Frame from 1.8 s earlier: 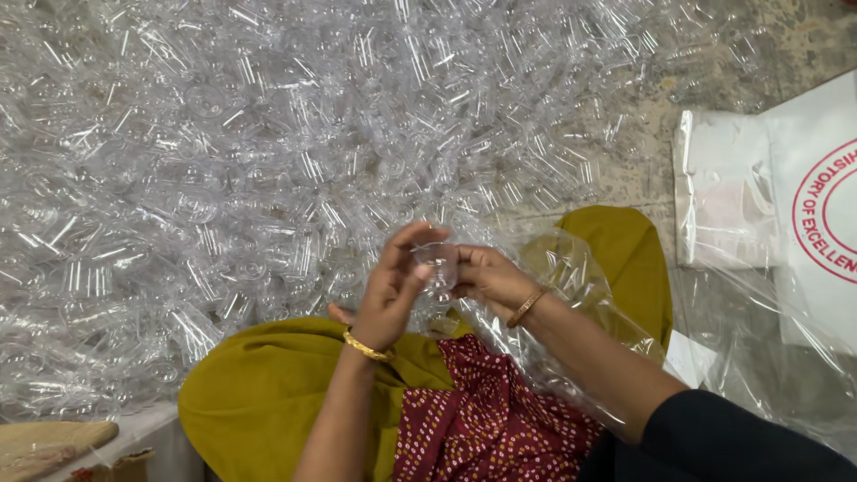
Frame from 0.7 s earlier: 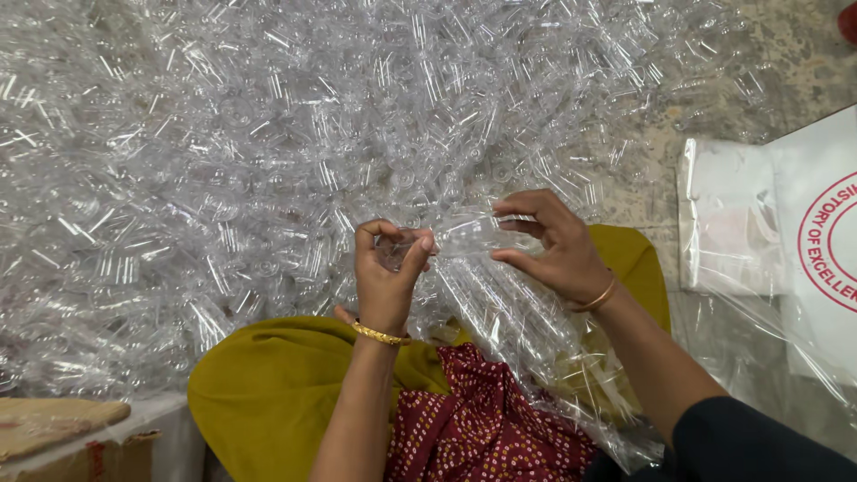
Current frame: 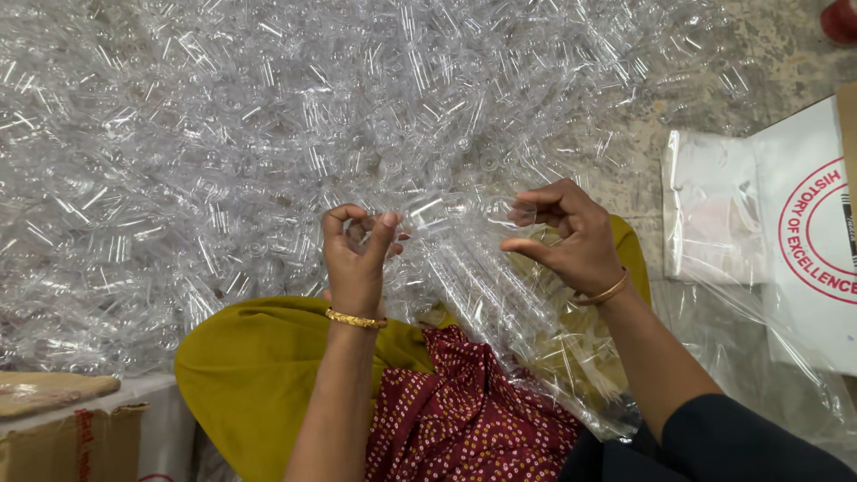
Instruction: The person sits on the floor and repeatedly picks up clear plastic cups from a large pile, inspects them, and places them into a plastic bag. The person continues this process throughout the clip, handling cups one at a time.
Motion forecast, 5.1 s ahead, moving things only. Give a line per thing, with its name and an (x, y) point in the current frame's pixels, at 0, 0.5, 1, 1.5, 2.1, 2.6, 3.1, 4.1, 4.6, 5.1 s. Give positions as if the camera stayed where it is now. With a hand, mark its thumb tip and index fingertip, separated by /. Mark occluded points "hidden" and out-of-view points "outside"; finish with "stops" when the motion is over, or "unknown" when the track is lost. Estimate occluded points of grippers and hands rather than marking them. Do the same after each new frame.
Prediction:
stack of clear plastic cups: (366, 238) (410, 239) (389, 252) (402, 280) (391, 255) (379, 250) (374, 260) (378, 226) (370, 212) (366, 203)
clear plastic cup: (516, 221) (507, 266) hidden hidden hidden hidden hidden hidden hidden hidden
clear plastic cup: hidden hidden hidden (433, 248) (414, 232) (390, 207) hidden hidden hidden hidden
left hand: (390, 219)/(364, 214) (429, 223)/(407, 213) (416, 246)/(397, 212) (418, 287)/(411, 246) (404, 255)/(394, 216) (352, 222)/(373, 206) (349, 224)/(380, 206) (391, 232)/(373, 201) (377, 225)/(356, 201) (375, 222)/(359, 197)
right hand: (510, 245)/(520, 198) (520, 296)/(510, 240) (827, 131)/(853, 94) (445, 235)/(447, 237) (424, 224)/(425, 232) (406, 194)/(395, 184) (430, 187)/(442, 179) (413, 166)/(418, 171) (390, 119)/(371, 80) (345, 148)/(351, 158)

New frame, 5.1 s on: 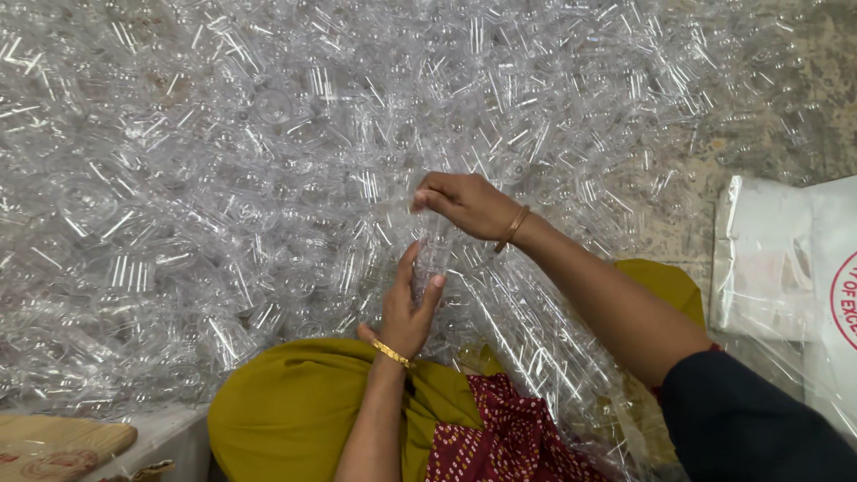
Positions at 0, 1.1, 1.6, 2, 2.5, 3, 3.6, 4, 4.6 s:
stack of clear plastic cups: (428, 252) (415, 231) (398, 221) (405, 221) (416, 239) (442, 250) (493, 269) (489, 217) (613, 199)
left hand: (442, 277)/(419, 241) (420, 269)/(399, 238) (408, 267)/(385, 235) (409, 276)/(386, 240) (428, 294)/(400, 256) (446, 302)/(421, 257) (477, 331)/(467, 280) (473, 305)/(449, 255) (570, 336)/(564, 281)
right hand: (417, 193)/(419, 202) (436, 163)/(408, 154) (423, 182)/(437, 162) (536, 192)/(529, 186) outside/(835, 139) (543, 200)/(560, 162) (530, 208)/(550, 174) (546, 267)/(556, 212) (558, 372)/(552, 327)

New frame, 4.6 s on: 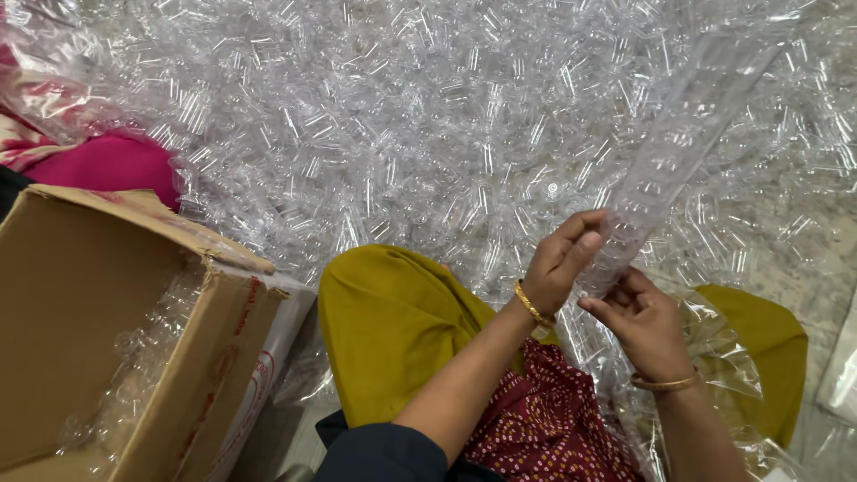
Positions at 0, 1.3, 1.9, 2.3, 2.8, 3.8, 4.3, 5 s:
stack of clear plastic cups: (669, 154) (634, 196) (632, 214) (638, 215) (649, 229) (649, 259) (674, 256) (581, 227)
left hand: (600, 242)/(610, 211) (609, 318)/(600, 258) (596, 330)/(577, 260) (594, 333)/(579, 265) (591, 335)/(584, 270) (564, 334)/(577, 284) (542, 320)/(554, 273) (575, 293)/(586, 268)
right hand: (589, 305)/(595, 272) (595, 344)/(606, 305) (599, 369)/(622, 327) (599, 371)/(613, 327) (604, 366)/(614, 333) (721, 307)/(762, 257) outside/(846, 193) (573, 344)/(594, 299)

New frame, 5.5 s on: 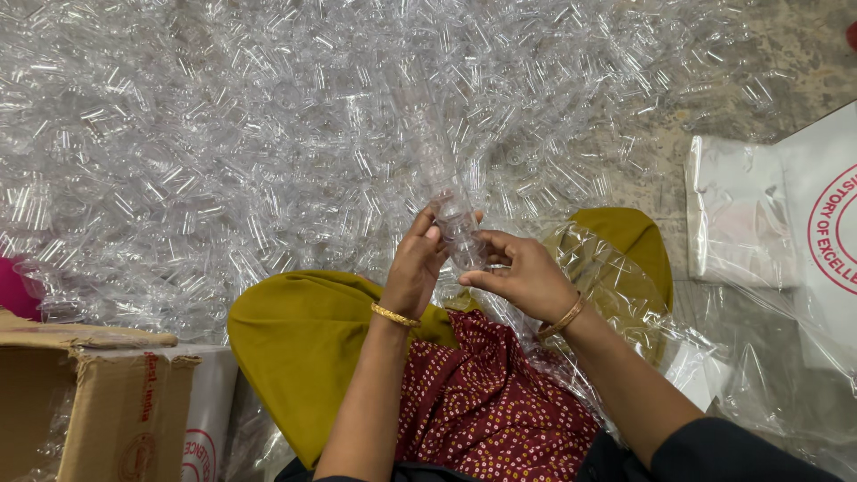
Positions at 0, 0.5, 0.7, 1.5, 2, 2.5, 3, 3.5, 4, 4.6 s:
stack of clear plastic cups: (437, 171) (439, 178) (481, 161) (752, 432) (745, 412) (609, 283) hidden hidden hidden hidden
clear plastic bag: (576, 308) (576, 308) (576, 308) (564, 307) (581, 304) (622, 317) (597, 302) (558, 287) stops
left hand: (437, 230)/(451, 198) (433, 222)/(440, 192) (453, 217)/(460, 203) (648, 376)/(657, 354) (709, 348)/(730, 330) outside (512, 212)/(525, 187) (362, 208)/(365, 196) (394, 216)/(404, 195) (408, 193)/(395, 163)
right hand: (463, 283)/(475, 239) (467, 281)/(476, 235) (497, 268)/(514, 222) outside/(794, 452) (748, 457)/(776, 420) (675, 334)/(666, 300) (781, 342)/(767, 318) (486, 229)/(479, 203) (503, 200)/(501, 196) (502, 204)/(500, 201)

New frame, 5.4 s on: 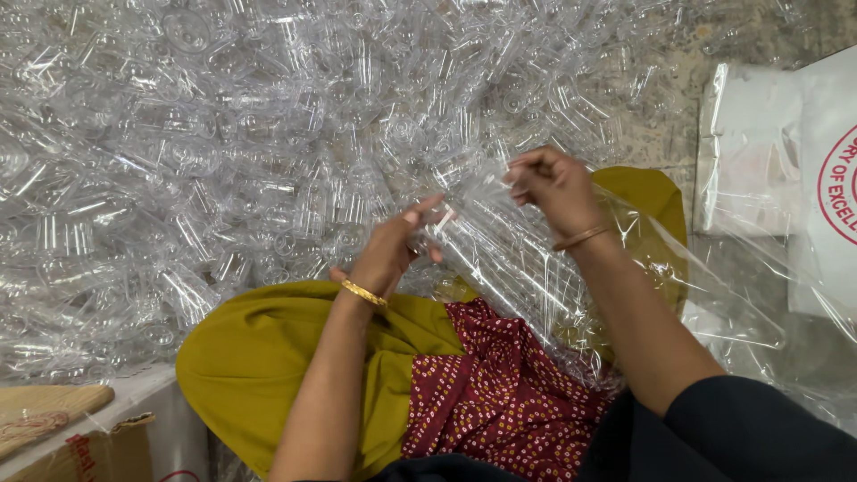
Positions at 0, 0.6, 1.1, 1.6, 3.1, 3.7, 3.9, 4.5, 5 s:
stack of clear plastic cups: (428, 234) (437, 209) (456, 213) (486, 200) (404, 201) (384, 218) (412, 221) (410, 212) (409, 167)
clear plastic cup: hidden hidden hidden hidden hidden (443, 175) (428, 193) hidden hidden
left hand: (417, 219)/(439, 197) (432, 215)/(427, 179) (428, 226)/(431, 225) (354, 192)/(323, 171) (390, 207)/(385, 161) (365, 192)/(389, 178) (392, 198)/(416, 193) (389, 191)/(422, 193) (414, 209)/(396, 173)
right hand: (513, 175)/(508, 173) (442, 240)/(445, 176) (451, 235)/(460, 169) (469, 221)/(492, 156) (428, 181)/(417, 166) (464, 172)/(460, 142) (454, 185)/(440, 170) (493, 117)/(505, 88) (492, 108)/(488, 97)

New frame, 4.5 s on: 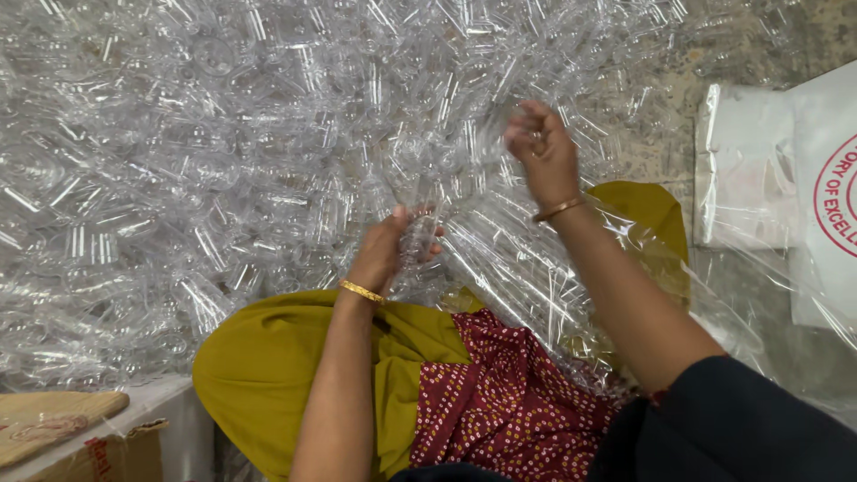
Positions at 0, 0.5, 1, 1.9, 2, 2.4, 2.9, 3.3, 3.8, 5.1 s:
stack of clear plastic cups: (419, 228) (418, 184) (426, 174) (422, 173) (424, 170) (436, 178) (436, 162) (438, 159) (451, 167) (399, 163)
left hand: (399, 207)/(430, 209) (423, 224)/(405, 190) (421, 219)/(394, 183) (414, 225)/(385, 187) (416, 224)/(386, 186) (423, 233)/(400, 194) (422, 225)/(395, 184) (424, 227)/(397, 186) (428, 235)/(405, 193) (398, 204)/(408, 191)
right hand: (500, 137)/(510, 109) (498, 128)/(493, 117) (466, 173)/(474, 125) (463, 174)/(459, 169) (480, 133)/(477, 133) (532, 74)/(497, 131) (492, 177)/(496, 143) (508, 158)/(497, 141) (511, 74)/(506, 76) (428, 258)/(421, 209)

